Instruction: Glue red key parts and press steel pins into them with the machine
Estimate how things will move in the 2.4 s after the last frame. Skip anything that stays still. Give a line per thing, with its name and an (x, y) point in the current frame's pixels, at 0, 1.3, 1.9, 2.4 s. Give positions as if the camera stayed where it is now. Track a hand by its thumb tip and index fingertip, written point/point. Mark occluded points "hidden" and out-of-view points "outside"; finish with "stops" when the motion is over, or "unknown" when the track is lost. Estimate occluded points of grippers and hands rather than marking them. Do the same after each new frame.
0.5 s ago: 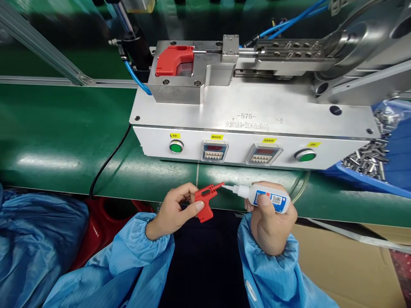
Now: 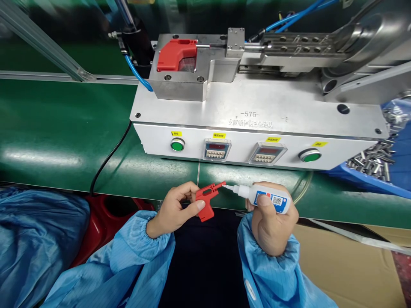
white glue bottle with blue label: (264, 197) (264, 196) (249, 201) (249, 201)
red plastic key part: (206, 201) (205, 200) (197, 194) (199, 194)
left hand: (205, 199)/(200, 203) (206, 198)/(200, 202) (199, 193)/(191, 195) (201, 193)/(196, 194)
right hand: (258, 190)/(253, 188) (260, 192)/(255, 187) (251, 208)/(256, 191) (386, 161)/(398, 168)

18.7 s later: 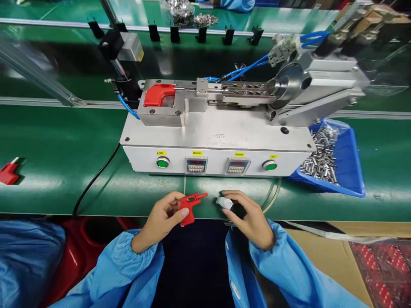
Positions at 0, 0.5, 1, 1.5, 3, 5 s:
white glue bottle with blue label: (225, 203) (232, 216) (232, 216) (237, 217) (234, 217) (231, 196)
red plastic key part: (189, 207) (193, 209) (192, 209) (192, 209) (191, 208) (181, 200)
left hand: (191, 206)/(188, 205) (195, 208)/(191, 207) (195, 208)/(190, 208) (195, 209)/(192, 208) (194, 207)/(190, 207) (183, 197)/(182, 195)
right hand: (227, 206)/(226, 199) (229, 215)/(228, 211) (228, 213)/(227, 210) (231, 213)/(229, 209) (229, 214)/(226, 209) unknown

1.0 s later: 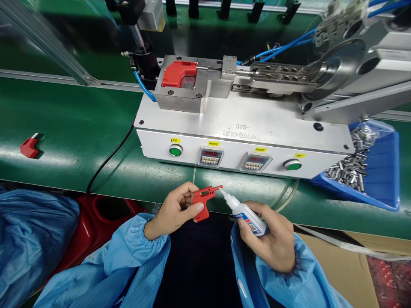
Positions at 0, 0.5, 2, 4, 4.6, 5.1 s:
white glue bottle with blue label: (245, 216) (251, 216) (245, 215) (248, 193) stops
red plastic key part: (202, 203) (202, 202) (202, 201) (191, 191) (193, 193) (193, 193)
left hand: (206, 203)/(200, 201) (206, 203)/(202, 201) (205, 201)/(200, 200) (193, 189)/(191, 187) (195, 192)/(190, 187) (196, 190)/(192, 190)

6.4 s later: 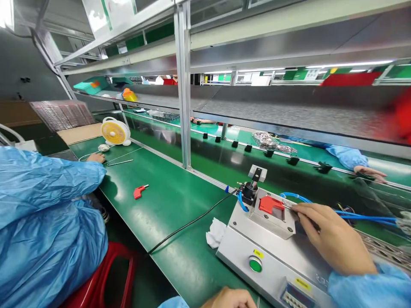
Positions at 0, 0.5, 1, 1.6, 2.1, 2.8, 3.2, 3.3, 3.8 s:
red plastic key part: (270, 204) (270, 204) (270, 204) (267, 209) (300, 235) (322, 281) (323, 284) stops
red plastic key part: hidden hidden outside outside outside (243, 261) (274, 208) (274, 208) (277, 209)
right hand: (298, 211)/(290, 210) (301, 224)/(283, 210) (293, 217)/(283, 214) (276, 208)/(270, 209) (313, 235)/(305, 232) (348, 296)/(332, 275) (352, 300)/(333, 279) stops

